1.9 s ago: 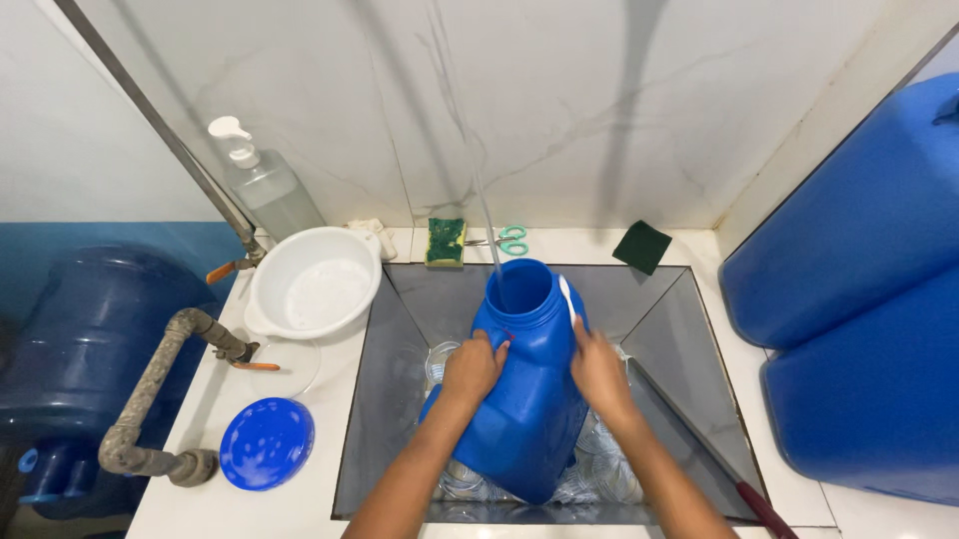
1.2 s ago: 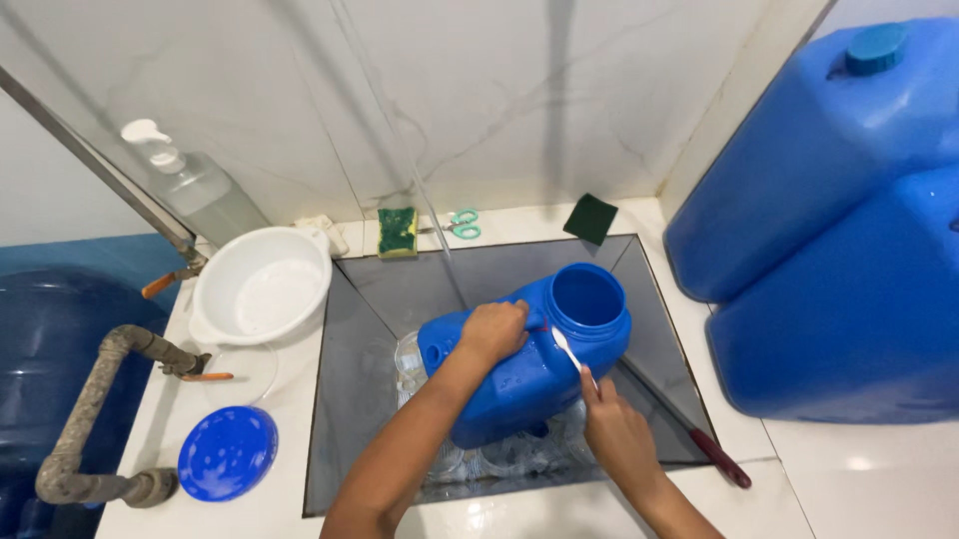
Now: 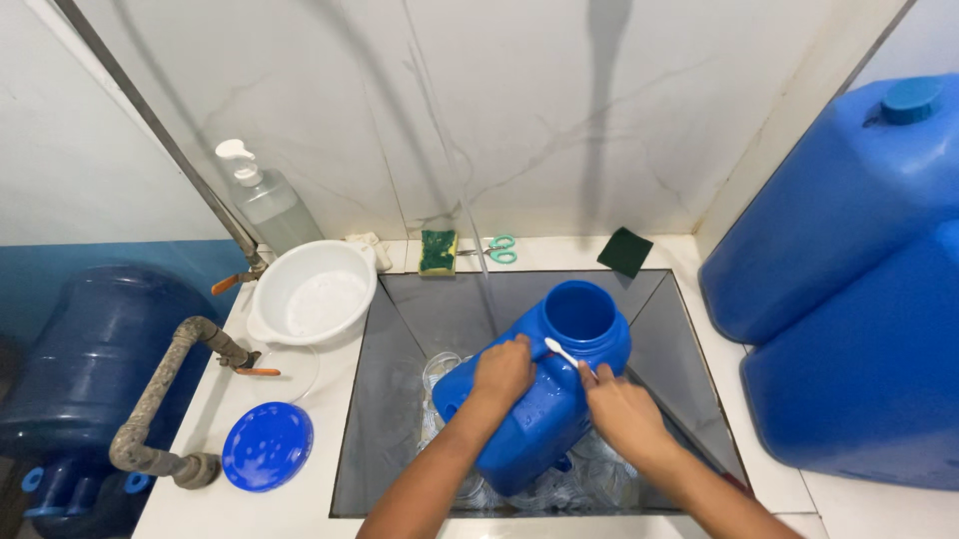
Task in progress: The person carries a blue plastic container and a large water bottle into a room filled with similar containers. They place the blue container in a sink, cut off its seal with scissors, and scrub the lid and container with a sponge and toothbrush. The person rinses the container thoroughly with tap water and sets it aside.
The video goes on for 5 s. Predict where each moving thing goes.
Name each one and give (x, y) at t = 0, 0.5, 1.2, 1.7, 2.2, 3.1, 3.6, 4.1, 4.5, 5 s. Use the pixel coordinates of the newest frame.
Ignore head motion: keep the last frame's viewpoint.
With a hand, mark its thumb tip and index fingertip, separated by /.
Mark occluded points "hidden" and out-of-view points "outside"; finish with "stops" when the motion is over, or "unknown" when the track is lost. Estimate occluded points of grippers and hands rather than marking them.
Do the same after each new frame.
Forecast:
blue plastic jerrycan: (530, 392) (521, 415) (447, 466) (423, 427) (522, 421) (554, 408) (544, 410) (556, 396) (543, 404) (509, 336)
white and red toothbrush: (568, 356) (636, 308) (530, 293) stops
left hand: (533, 366)/(526, 352) (498, 401)/(488, 385) (380, 494)/(376, 473) (343, 422)/(326, 439) (460, 421)/(449, 399) (536, 389)/(514, 378) (511, 374)/(493, 354) (547, 347)/(536, 314) (523, 352)/(524, 367) (440, 423)/(467, 421)
right hand: (593, 389)/(582, 355) (665, 347)/(646, 325) (554, 372)/(549, 362) (553, 368)/(559, 355) (498, 262)/(493, 269) (511, 280)/(515, 288) (532, 284)/(530, 290) (526, 264)/(522, 271) (530, 356)/(504, 314) (491, 250)/(486, 205)

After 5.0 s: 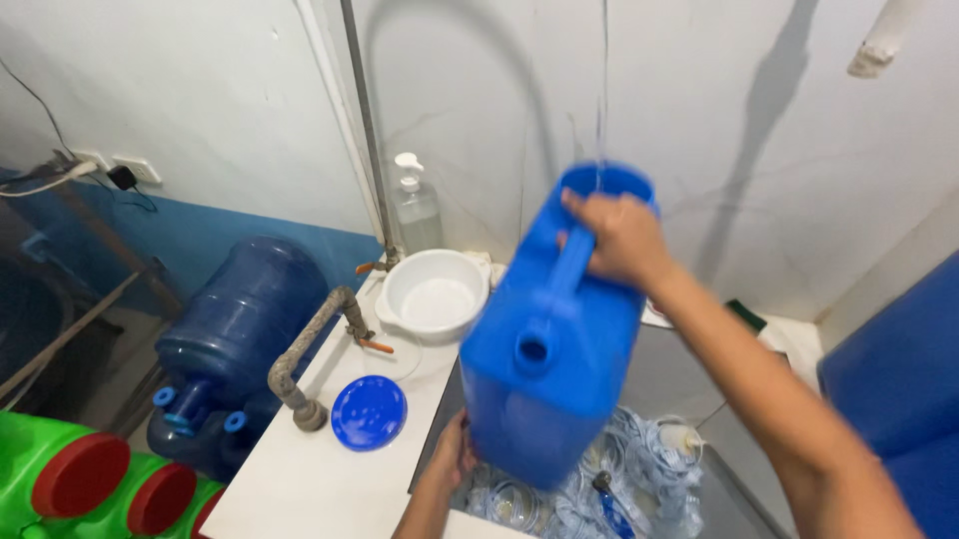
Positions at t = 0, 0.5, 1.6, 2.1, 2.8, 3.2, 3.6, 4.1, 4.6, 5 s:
blue plastic jerrycan: (554, 337) (502, 344) (630, 483) (682, 360) (668, 361) (660, 345) (674, 343) (656, 343) (658, 340) (663, 327)
orange valve lever: (366, 268) (366, 268) (366, 268) (352, 254) (341, 231) (333, 228) (331, 218) (316, 226) (314, 212) (314, 212)
orange valve lever: (376, 346) (376, 346) (376, 346) (376, 346) (376, 346) (376, 346) (376, 346) (376, 346) (300, 215) (309, 206)
left hand: (465, 410)/(489, 414) (355, 447)/(386, 437) (495, 371)/(504, 357) (365, 255)/(370, 255) (350, 233)/(349, 237) (338, 233)/(327, 233) (331, 219)/(326, 219) (343, 238)/(335, 251) (332, 287)/(332, 285) (312, 270)/(311, 270)
right hand: (564, 249)/(568, 206) (580, 220)/(593, 206) (653, 331)/(662, 311) (594, 380)/(598, 371) (586, 369)/(591, 363) (584, 366)/(592, 359) (577, 360)/(586, 351) (571, 357)/(581, 348) (564, 360)/(575, 349) (568, 349)/(580, 337)

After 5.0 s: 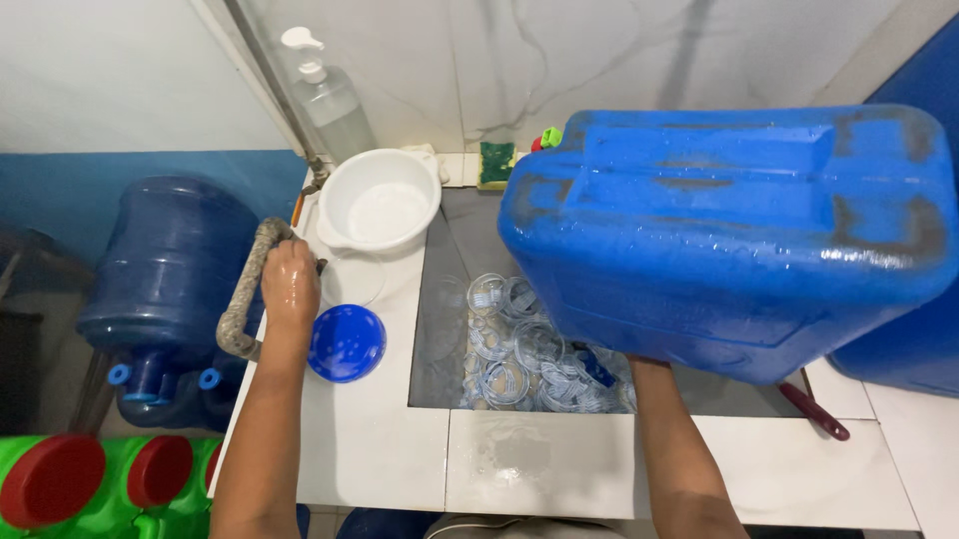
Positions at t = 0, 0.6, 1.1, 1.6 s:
blue plastic jerrycan: (722, 237) (713, 250) (726, 224) (729, 214)
orange valve lever: (304, 269) (310, 279) (309, 292) hidden
left hand: (308, 257)/(306, 258) (308, 264)/(308, 263) (307, 275)/(305, 273) (357, 288)/(331, 274)

